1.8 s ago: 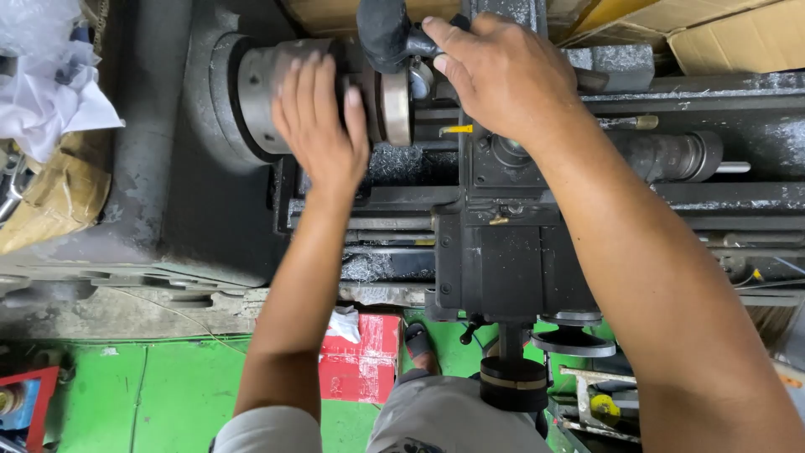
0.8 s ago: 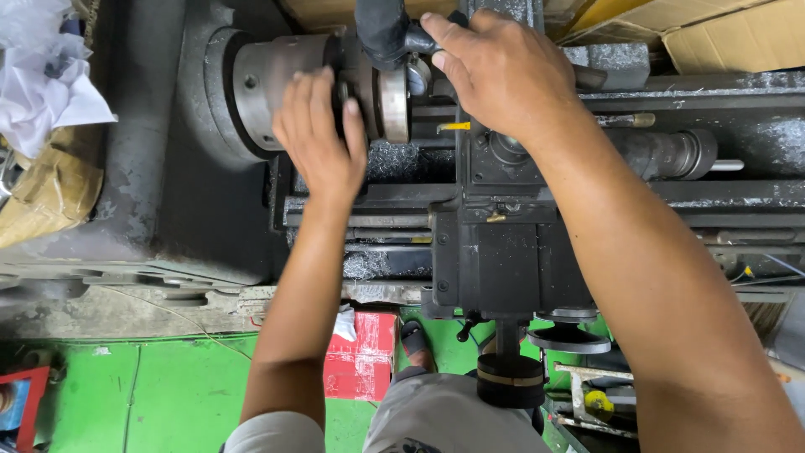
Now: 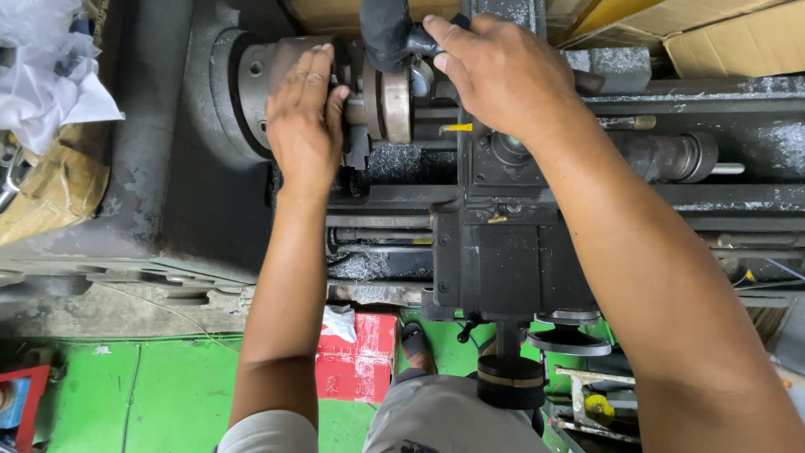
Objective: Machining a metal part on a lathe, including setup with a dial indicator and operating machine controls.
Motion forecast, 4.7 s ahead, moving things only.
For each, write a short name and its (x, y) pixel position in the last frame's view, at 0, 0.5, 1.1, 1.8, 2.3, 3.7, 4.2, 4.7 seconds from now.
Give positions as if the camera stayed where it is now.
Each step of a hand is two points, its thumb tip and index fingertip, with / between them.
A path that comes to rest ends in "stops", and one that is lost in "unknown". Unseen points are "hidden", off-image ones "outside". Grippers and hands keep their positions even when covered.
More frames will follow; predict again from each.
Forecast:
left hand: (342, 85)/(327, 49) (339, 86)/(325, 50) (339, 87)/(327, 52) (345, 134)/(334, 109) (330, 146)/(328, 163) (361, 134)/(333, 106) (311, 101)/(295, 87) (355, 95)/(331, 60)

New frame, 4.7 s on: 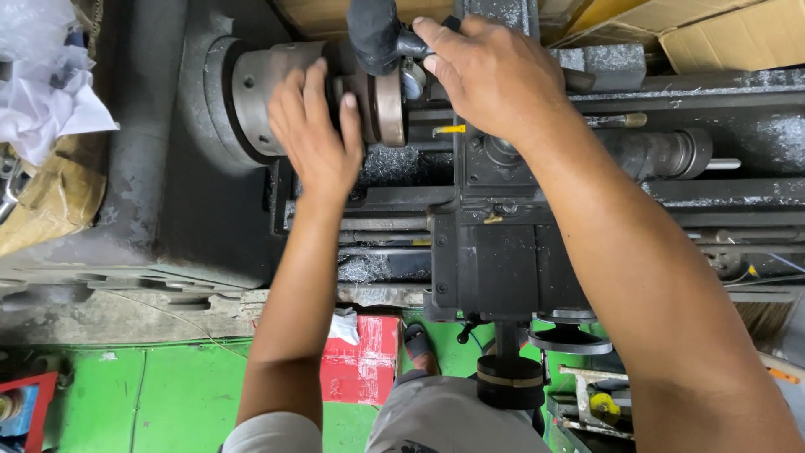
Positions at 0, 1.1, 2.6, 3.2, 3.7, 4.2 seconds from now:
black rubber mallet: (395, 37) (394, 44) (393, 45) (392, 39) (445, 46) (507, 264)
left hand: (345, 98)/(320, 64) (335, 54)/(330, 38) (333, 71)/(328, 52) (341, 119)/(334, 97) (339, 163)/(330, 169) (363, 15)/(347, 15)
right hand: (433, 62)/(422, 18) (431, 67)/(418, 25) (430, 67)/(420, 25) (431, 66)/(424, 19) (510, 76)/(530, 20) (533, 287)/(534, 259)

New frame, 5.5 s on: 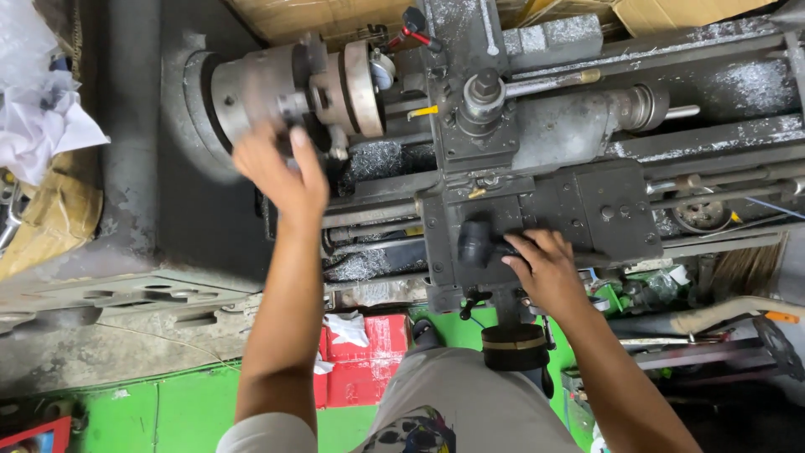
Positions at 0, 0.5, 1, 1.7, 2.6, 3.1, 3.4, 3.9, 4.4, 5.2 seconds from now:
black rubber mallet: (491, 245) (480, 112) (357, 23) (350, 19) (351, 35) stops
left hand: (300, 133)/(278, 122) (300, 66)/(284, 31) (323, 159)/(306, 130) (301, 75)/(284, 34) (305, 100)/(290, 69) stops
right hand: (508, 258)/(507, 239) (476, 156)/(491, 122) (385, 40)/outside (376, 36)/(375, 19) (379, 48)/(374, 29) (380, 49)/(372, 24) (379, 50)/(384, 37) (379, 48)/(379, 32) (379, 50)/(378, 31) (378, 48)/(372, 25)

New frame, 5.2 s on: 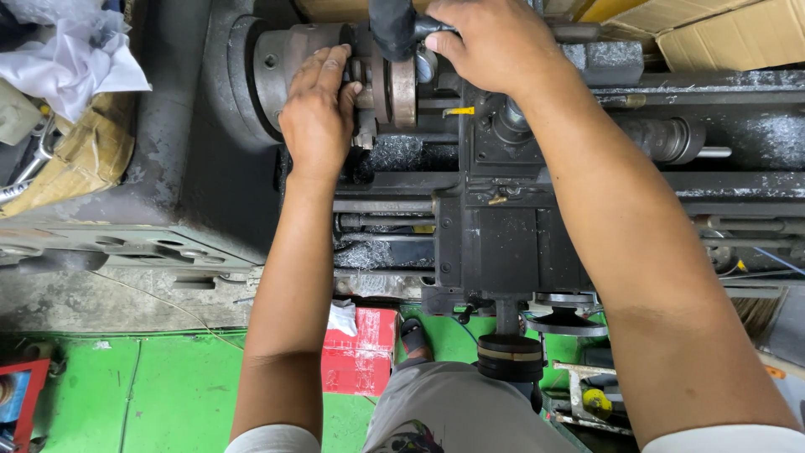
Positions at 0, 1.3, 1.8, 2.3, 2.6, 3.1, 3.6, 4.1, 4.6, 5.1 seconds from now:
black rubber mallet: (407, 24) (409, 21) (410, 19) (411, 16) (412, 14) stops
left hand: (351, 83)/(343, 48) (352, 83)/(343, 47) (364, 106)/(347, 77) (371, 160)/(364, 156) (348, 112)/(335, 128) (367, 5)/outside (368, 36)/outside (356, 143)/(349, 158) (368, 15)/outside (371, 114)/(349, 88)
right hand: (434, 43)/(432, 18) (434, 38)/outside unknown

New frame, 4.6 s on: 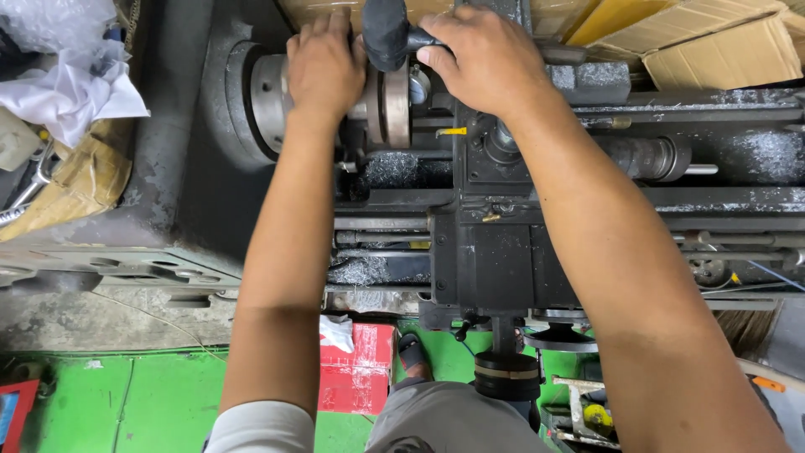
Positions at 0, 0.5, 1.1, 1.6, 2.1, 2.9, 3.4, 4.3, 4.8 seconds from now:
left hand: (361, 40)/(344, 15) (363, 134)/(342, 110) (342, 103)/(324, 57) (342, 122)/(335, 93) (348, 125)/(336, 92) (360, 178)/(352, 156) (333, 84)/(319, 86) (364, 52)/(343, 20) (351, 164)/(341, 172)

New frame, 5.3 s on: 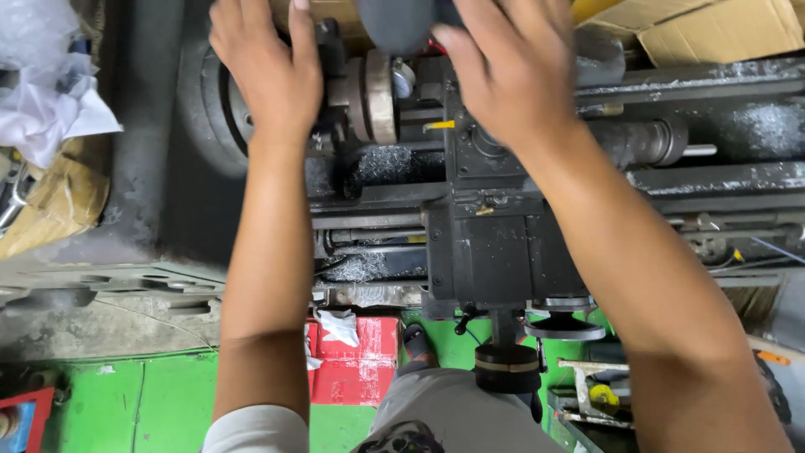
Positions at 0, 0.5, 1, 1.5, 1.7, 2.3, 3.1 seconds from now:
black rubber mallet: (443, 178) (484, 269) stops
dial indicator with red stand arm: (404, 79) (404, 83) (412, 52) (401, 36) (400, 35) (409, 39) outside
left hand: (299, 6)/outside (398, 84)/(421, 48) (391, 90)/(400, 84) (396, 75)/(403, 65) (399, 73)/(406, 65) (392, 78)/(410, 68) outside

